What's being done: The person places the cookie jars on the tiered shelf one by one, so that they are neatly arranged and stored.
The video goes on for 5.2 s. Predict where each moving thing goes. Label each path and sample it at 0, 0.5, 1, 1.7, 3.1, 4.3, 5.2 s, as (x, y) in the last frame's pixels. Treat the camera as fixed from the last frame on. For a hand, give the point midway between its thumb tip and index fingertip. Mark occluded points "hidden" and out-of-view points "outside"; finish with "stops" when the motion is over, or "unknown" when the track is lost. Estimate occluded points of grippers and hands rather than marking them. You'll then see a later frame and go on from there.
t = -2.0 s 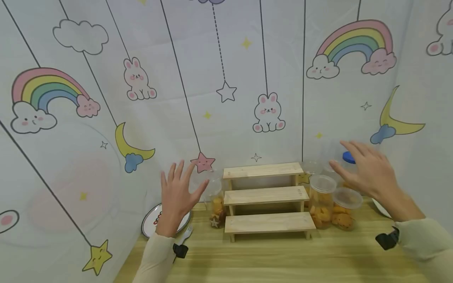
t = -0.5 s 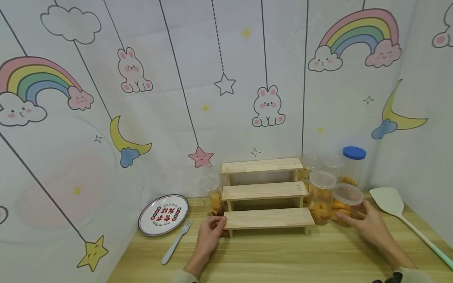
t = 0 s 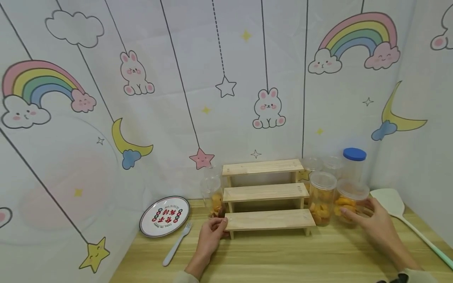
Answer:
short wide clear cookie jar: (350, 202) (362, 186) (345, 160) (277, 157) (245, 155) stops
right hand: (344, 202) (358, 194) (336, 160) (269, 156) (243, 163) (325, 185) (317, 199)

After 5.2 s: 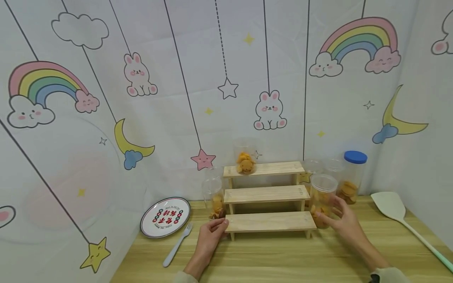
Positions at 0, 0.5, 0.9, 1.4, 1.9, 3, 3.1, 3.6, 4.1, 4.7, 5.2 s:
tall clear cookie jar: (322, 201) (323, 201) (326, 197) (327, 183) (313, 167) (274, 148) stops
right hand: (318, 201) (318, 201) (320, 197) (323, 185) (308, 169) (271, 149) (270, 149) (270, 151) (272, 153) (289, 166) (337, 184)

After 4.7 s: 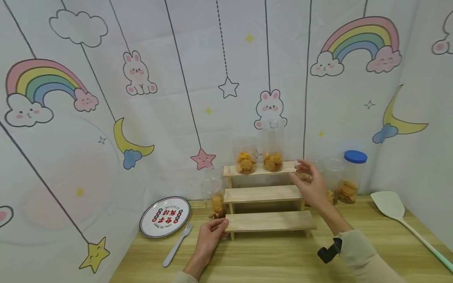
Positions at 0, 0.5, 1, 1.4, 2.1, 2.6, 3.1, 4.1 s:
blue-lidded cookie jar: (351, 177) (351, 177) (351, 176) (351, 177) (356, 184) (346, 187) (311, 177) (253, 169)
right hand: (290, 166) (337, 184) (351, 170) (346, 170) (352, 176) (341, 182) (307, 172) (249, 165)

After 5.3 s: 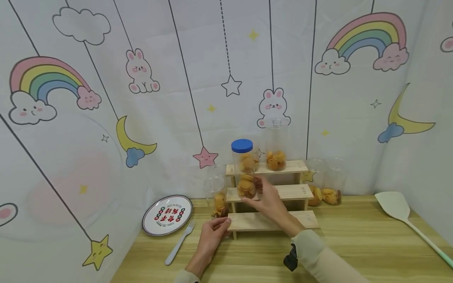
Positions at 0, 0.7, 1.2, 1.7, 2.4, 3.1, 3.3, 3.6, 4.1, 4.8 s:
tall clear cookie jar: (333, 182) (333, 182) (333, 182) (334, 181) (338, 183) (326, 173) (314, 171) (293, 174) (270, 173) (267, 172)
right hand: (244, 186) (316, 178) (337, 178) (329, 178) (334, 179) (321, 169) (308, 169) (288, 172) (266, 171) (265, 174)

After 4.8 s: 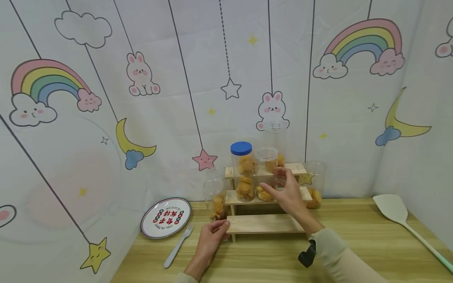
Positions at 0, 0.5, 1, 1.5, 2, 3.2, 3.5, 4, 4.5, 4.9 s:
tall clear cookie jar: (314, 186) (314, 186) (314, 186) (314, 186) (315, 184) (336, 184) (330, 178) (313, 170) (292, 173) (289, 173)
right hand: (264, 176) (277, 181) (315, 180) (320, 178) (313, 175) (332, 177) (326, 171) (310, 165) (290, 166) (287, 165)

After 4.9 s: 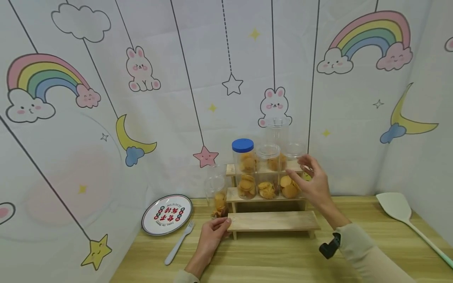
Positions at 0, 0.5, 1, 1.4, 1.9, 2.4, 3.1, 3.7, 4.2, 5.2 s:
clear jar of mixed cookies: (217, 199) (217, 199) (217, 199) (217, 199) (215, 199) (215, 198) (212, 195) (256, 201) (279, 200) (284, 200)
left hand: (226, 216) (226, 217) (226, 216) (225, 217) (212, 205) (216, 202) (213, 202) (255, 207) (274, 205) (273, 209)
right hand: (289, 163) (296, 166) (319, 200) (308, 211) stops

